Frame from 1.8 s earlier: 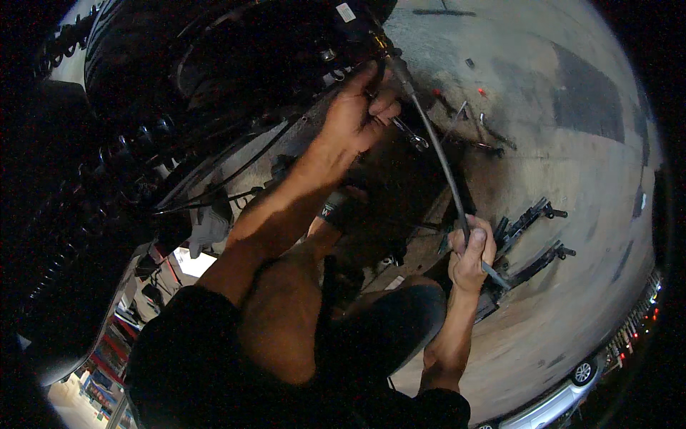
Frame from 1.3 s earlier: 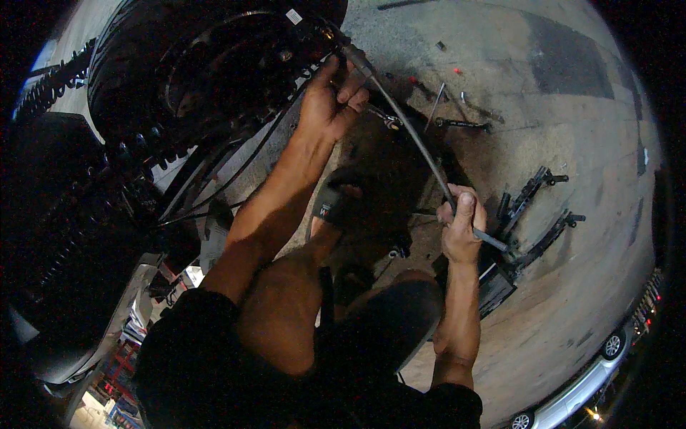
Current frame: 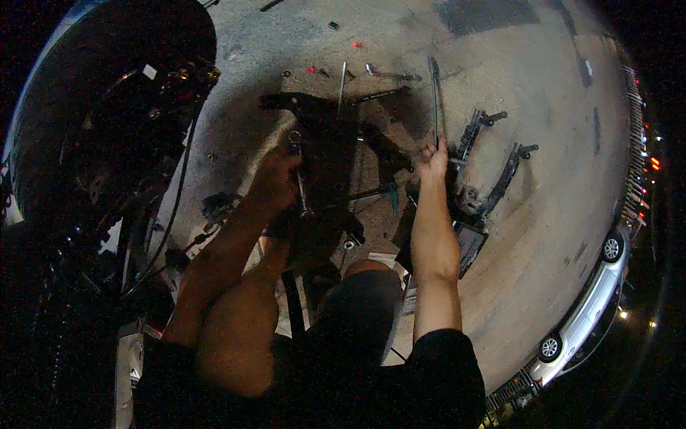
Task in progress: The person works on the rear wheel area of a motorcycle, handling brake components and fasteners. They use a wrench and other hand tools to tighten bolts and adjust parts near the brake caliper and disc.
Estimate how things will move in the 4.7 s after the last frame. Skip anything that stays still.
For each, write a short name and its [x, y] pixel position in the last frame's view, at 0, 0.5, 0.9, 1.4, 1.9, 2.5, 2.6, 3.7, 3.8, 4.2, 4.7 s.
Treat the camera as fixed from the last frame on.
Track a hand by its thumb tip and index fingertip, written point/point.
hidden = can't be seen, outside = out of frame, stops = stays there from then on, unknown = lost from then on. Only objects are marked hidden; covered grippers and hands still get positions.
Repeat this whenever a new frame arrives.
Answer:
T-handle socket wrench: [436, 104] [422, 91] [422, 91] [422, 91] [422, 91] [422, 91] [422, 91] hidden hidden hidden hidden
silver combination wrench: [300, 177] [291, 152] [268, 95] [259, 66] [262, 77] [347, 117] [353, 120] [495, 372] [477, 376] outside outside
left hand: [299, 159]/[304, 152] [291, 146]/[293, 136] [249, 93]/[257, 89] [237, 75]/[251, 78] [235, 107]/[245, 103] [263, 166]/[262, 161] [262, 171]/[260, 165] outside outside outside outside
right hand: [444, 137]/[430, 136] [379, 144]/[381, 141] [291, 117]/[287, 95] [281, 77]/[267, 58] [259, 85]/[254, 79] [345, 131]/[347, 127] [354, 143]/[357, 139] [499, 384]/[508, 374] [486, 389]/[497, 376] outside outside

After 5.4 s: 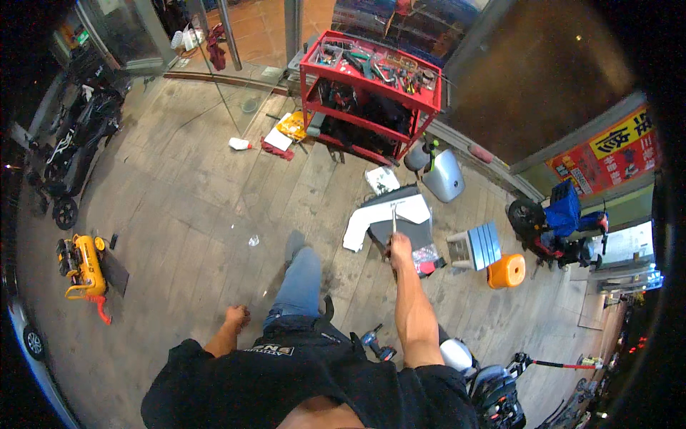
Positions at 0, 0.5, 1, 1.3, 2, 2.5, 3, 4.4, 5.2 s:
silver combination wrench: [394, 223] [375, 64] hidden hidden hidden hidden hidden hidden hidden
left hand: [245, 307]/[247, 311] [253, 190]/[255, 194] [255, 186]/[257, 189] [312, 120]/[310, 125] [368, 319]/[363, 317] [362, 342]/[358, 338] [402, 427]/[399, 424] outside outside
right hand: [393, 235]/[388, 238] [378, 64]/[376, 71] [379, 162]/[378, 166] [352, 354]/[346, 356] [236, 371]/[235, 365] [243, 402]/[244, 397] outside/[275, 428] outside outside

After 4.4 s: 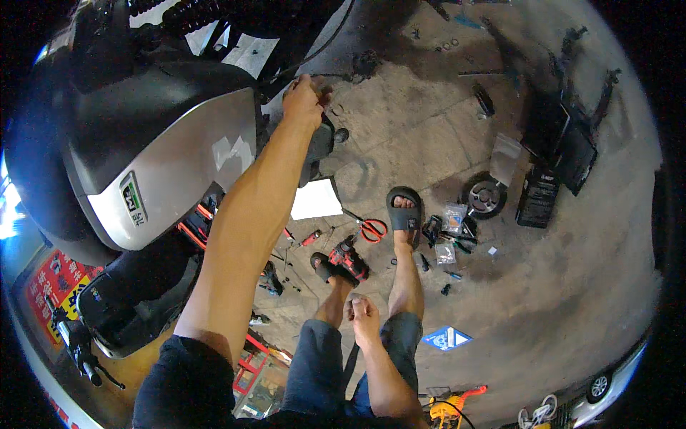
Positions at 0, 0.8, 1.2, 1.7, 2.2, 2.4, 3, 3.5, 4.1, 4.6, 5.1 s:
T-handle socket wrench: hidden hidden hidden hidden outside outside outside outside outside [533, 10] outside
left hand: [303, 76]/[311, 76] [300, 62]/[303, 66] [304, 70]/[305, 73] [318, 108]/[317, 107] [343, 106]/[340, 104] [387, 182]/[391, 175] [351, 83]/[357, 77] [317, 61]/[319, 56] [324, 75]/[318, 60] [329, 66]/[320, 57] [320, 57]/[319, 52]
right hand: [356, 298]/[352, 301] [361, 295]/[358, 294] [363, 290]/[360, 289] [404, 260]/[413, 256] [477, 43]/[482, 43] [448, 77]/[452, 80] outside [418, 24]/[419, 22] [492, 8]/[495, 1] [533, 30]/[543, 39] [555, 8]/[539, 0]

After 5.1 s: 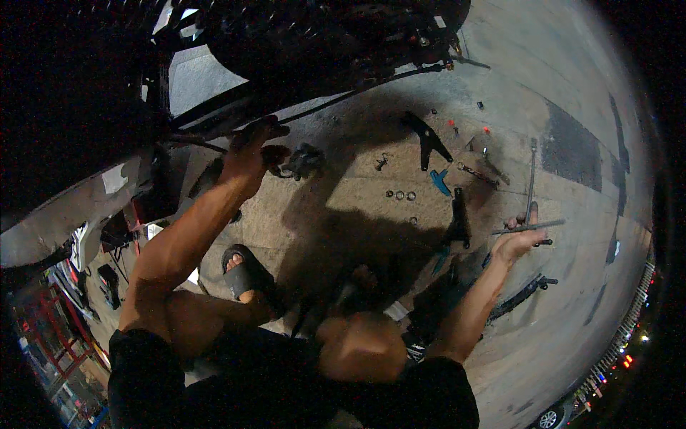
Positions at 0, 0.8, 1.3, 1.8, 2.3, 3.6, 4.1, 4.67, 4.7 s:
T-handle socket wrench: [532, 188] [492, 161] [480, 151] [476, 146] [475, 145] [474, 139] [472, 144] [468, 139] [468, 138]
black brake hose: [322, 107] [322, 107] [322, 107] [322, 107] [318, 112] [310, 118] stops
left hand: [269, 133]/[273, 123] [281, 140]/[284, 122] [281, 151]/[279, 125] [414, 105]/[420, 117] [438, 68]/[457, 74] [452, 65]/[464, 74] stops
right hand: [540, 226]/[529, 207] [518, 232]/[500, 219] [501, 225]/[492, 217] [494, 215]/[489, 226] [492, 221]/[485, 219] [485, 219]/[492, 220] [479, 221]/[484, 221] [477, 217]/[479, 212] [477, 216]/[478, 212]

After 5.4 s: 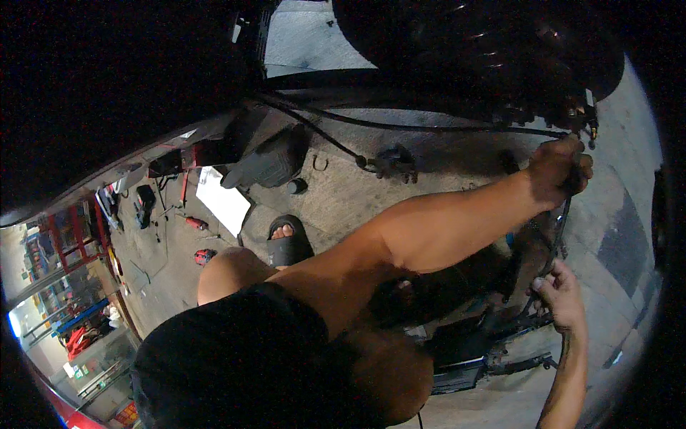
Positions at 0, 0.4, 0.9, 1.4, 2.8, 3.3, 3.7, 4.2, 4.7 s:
T-handle socket wrench: [562, 223] [557, 231] [551, 231] [550, 232] [552, 231] [548, 239] [489, 266] hidden hidden
black brake hose: [420, 129] [431, 130] [425, 130] [435, 130] [438, 135] [438, 143] [428, 146] [434, 160] [435, 164]
gold banjo bolt: hidden hidden hidden hidden hidden [566, 155] [557, 157] [553, 188] [556, 192]
left hand: [572, 134]/[576, 149] [563, 133]/[575, 149] [558, 134]/[575, 151] [553, 130]/[569, 143] [556, 129]/[569, 142] [559, 141]/[567, 152] [550, 146]/[553, 158] [547, 176]/[547, 182] [546, 182]/[548, 186]
right hand: [539, 283]/[539, 279] [532, 283]/[544, 285] [531, 278]/[536, 281] [532, 276]/[532, 284] [535, 276]/[540, 279] [527, 282]/[525, 283] [476, 292]/[476, 284] [485, 261]/[493, 252] [552, 198]/[558, 186]

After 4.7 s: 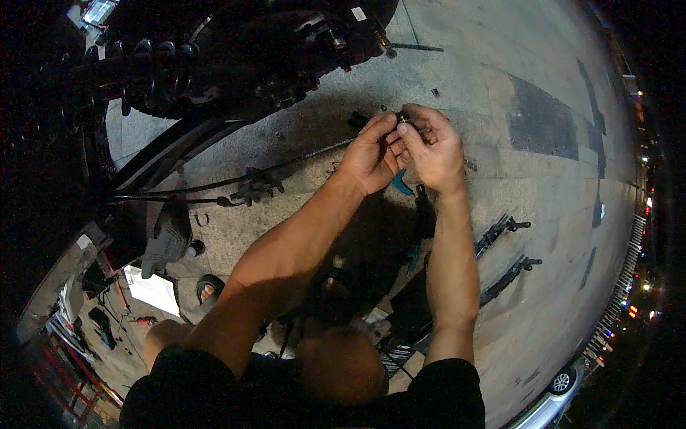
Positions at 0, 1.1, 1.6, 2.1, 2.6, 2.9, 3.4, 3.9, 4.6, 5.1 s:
black brake hose: [270, 168] [262, 221] [265, 223] [264, 220] [258, 226] [258, 235] [230, 251] [211, 252] [211, 128] [118, 157]
gold banjo bolt: [404, 119] [395, 167] [406, 172] [404, 166] [402, 172] [395, 204] [378, 176] hidden hidden hidden
left hand: [388, 117]/[393, 119] [381, 158]/[392, 149] [398, 154]/[406, 155] [391, 145]/[398, 148] [338, 210]/[342, 200] [328, 208]/[351, 210] [286, 206]/[296, 201] [286, 207]/[295, 198] [185, 236]/[167, 211] [149, 175]/[162, 156]
right hand: [400, 126]/[404, 112] [390, 174]/[400, 155] [395, 176]/[409, 165] [395, 171]/[408, 158] [393, 175]/[405, 164] [389, 207]/[401, 197] [379, 179]/[382, 172] [333, 157]/[330, 157] [376, 138]/[362, 134] [238, 152]/[231, 154]

